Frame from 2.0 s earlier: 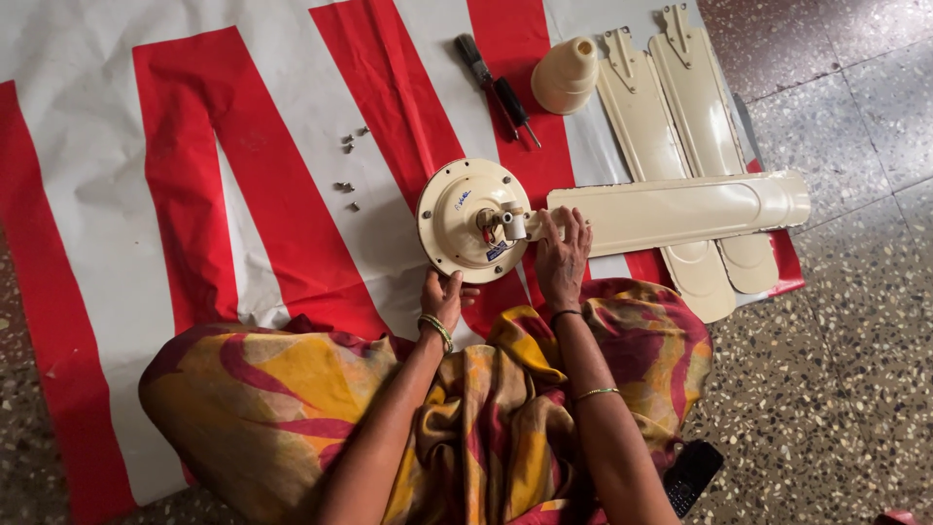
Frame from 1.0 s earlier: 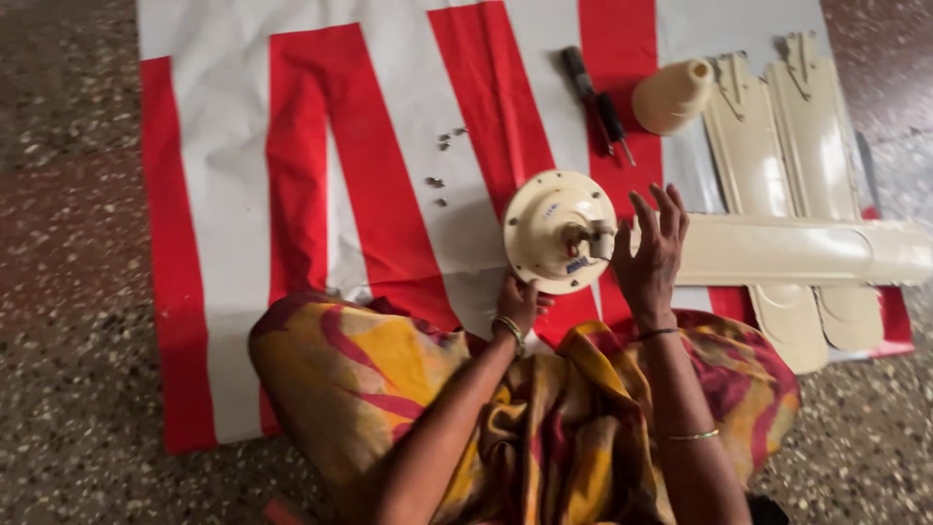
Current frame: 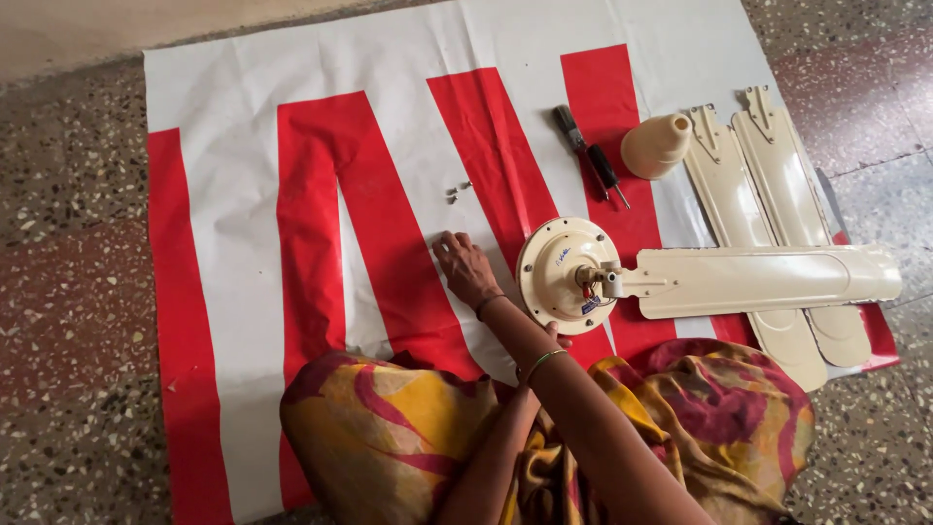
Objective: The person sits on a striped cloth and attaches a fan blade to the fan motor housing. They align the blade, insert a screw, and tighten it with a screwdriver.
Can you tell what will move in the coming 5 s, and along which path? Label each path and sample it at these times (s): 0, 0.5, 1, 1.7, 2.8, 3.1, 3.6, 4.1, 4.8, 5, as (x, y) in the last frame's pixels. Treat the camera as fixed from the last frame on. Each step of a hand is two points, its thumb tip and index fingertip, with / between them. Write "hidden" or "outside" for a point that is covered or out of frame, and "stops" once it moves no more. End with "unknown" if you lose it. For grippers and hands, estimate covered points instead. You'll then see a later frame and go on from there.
cream fan blade: (761, 280) (761, 280) (761, 280) (761, 280) (778, 288) (779, 292) (770, 286) stops
round cream fan motor housing: (569, 276) (569, 271) (565, 274) (566, 273) (567, 283) (570, 280) (557, 274) (547, 276) stops
left hand: (553, 325)/(560, 336) (553, 321)/(557, 331) (550, 317)/(551, 323) (554, 317)/(551, 321) (552, 328)/(546, 319) (571, 329)/(562, 323) (606, 320)/(603, 317) (596, 303)/(600, 300) (606, 308)/(598, 304) (609, 305)/(601, 302)
right hand: (453, 264)/(439, 250) (475, 278)/(471, 273) (475, 278)/(471, 275) (473, 291)/(467, 284) (647, 313)/(648, 282) (634, 310)/(640, 275) (631, 306)/(636, 272) stops

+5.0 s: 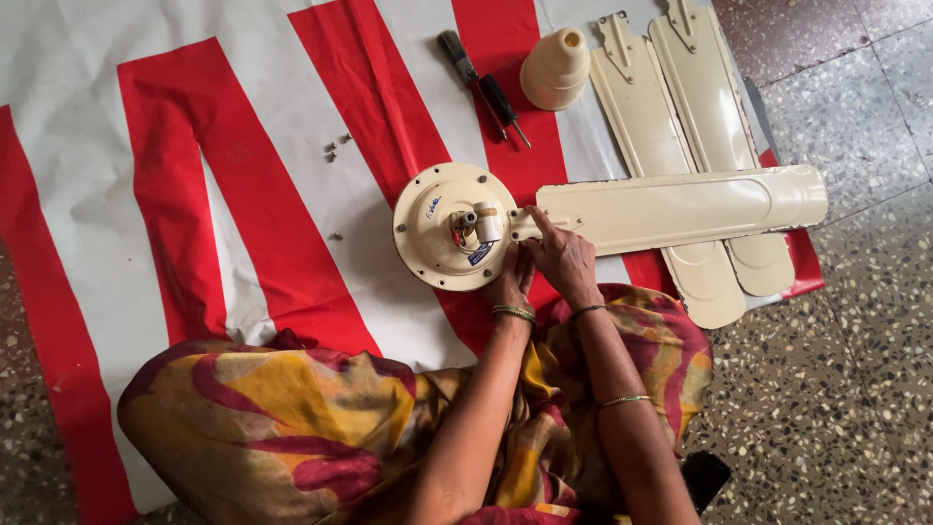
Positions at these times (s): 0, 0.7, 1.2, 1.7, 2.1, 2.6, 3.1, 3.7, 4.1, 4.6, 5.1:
small metal screw: hidden hidden hidden hidden hidden hidden hidden hidden (528, 235) (515, 216) (513, 212)
right hand: (528, 242)/(531, 205) (528, 244)/(530, 206) (525, 245)/(527, 207) (546, 246)/(548, 214) (528, 248)/(527, 209) (525, 248)/(525, 210) (526, 245)/(526, 208) (539, 250)/(541, 221) (542, 234)/(538, 228) (523, 217)/(522, 211) (519, 214)/(518, 203)

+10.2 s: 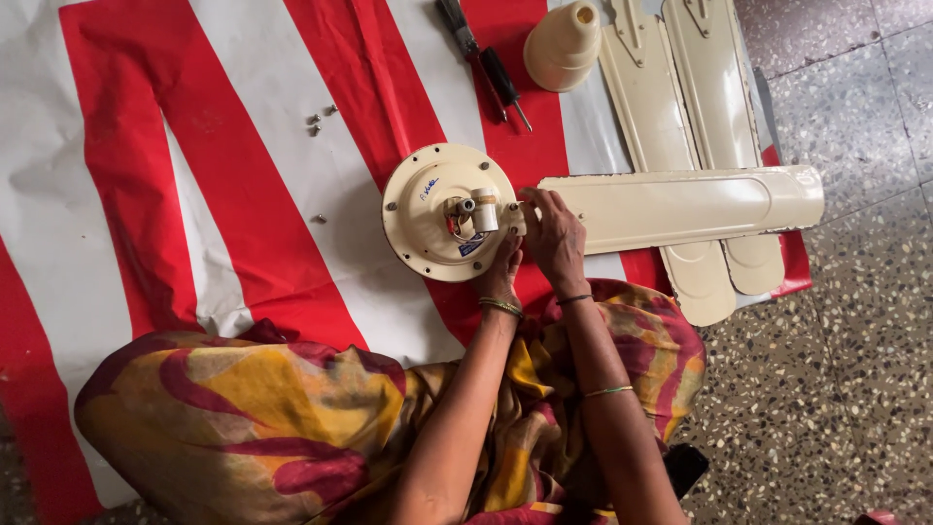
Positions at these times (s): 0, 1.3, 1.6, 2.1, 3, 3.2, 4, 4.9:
round cream fan motor housing: (449, 211) (447, 214) (448, 215) (472, 210) (469, 212) (468, 211) (464, 205) (461, 207)
left hand: (513, 242)/(500, 232) (511, 241)/(499, 231) (508, 239)/(504, 232) (515, 247)/(512, 238) (515, 247)/(518, 239) (517, 247)/(520, 238) (512, 245)/(515, 235) (511, 249)/(510, 239)
right hand: (523, 206)/(522, 195) (520, 208)/(525, 205) (572, 235)/(573, 234) (593, 246)/(579, 269) (590, 242)/(585, 254) (589, 239)/(582, 250) (564, 275)/(569, 273) (543, 250)/(543, 240)

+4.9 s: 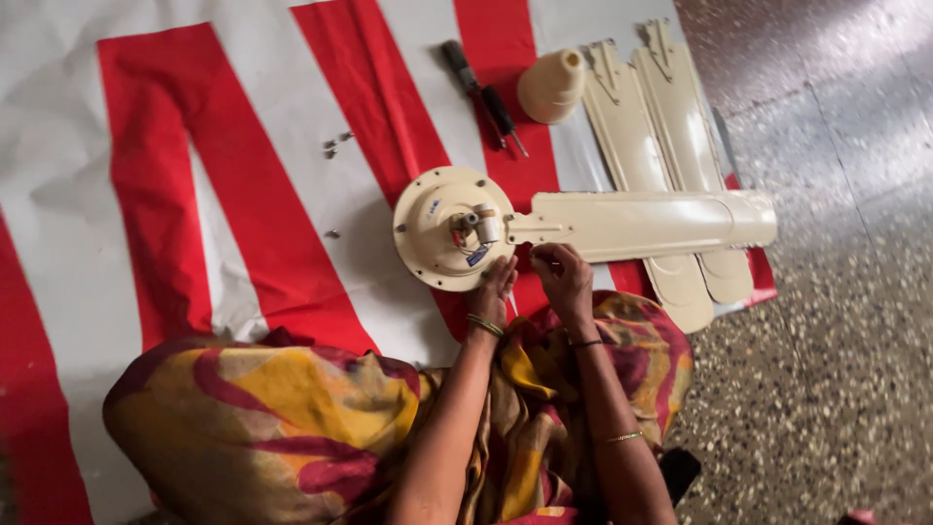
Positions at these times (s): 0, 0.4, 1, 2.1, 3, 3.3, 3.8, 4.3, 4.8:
small metal screw: (534, 255) (511, 237) stops
right hand: (538, 260)/(537, 251) (518, 244)/(514, 235) (517, 251)/(512, 235) stops

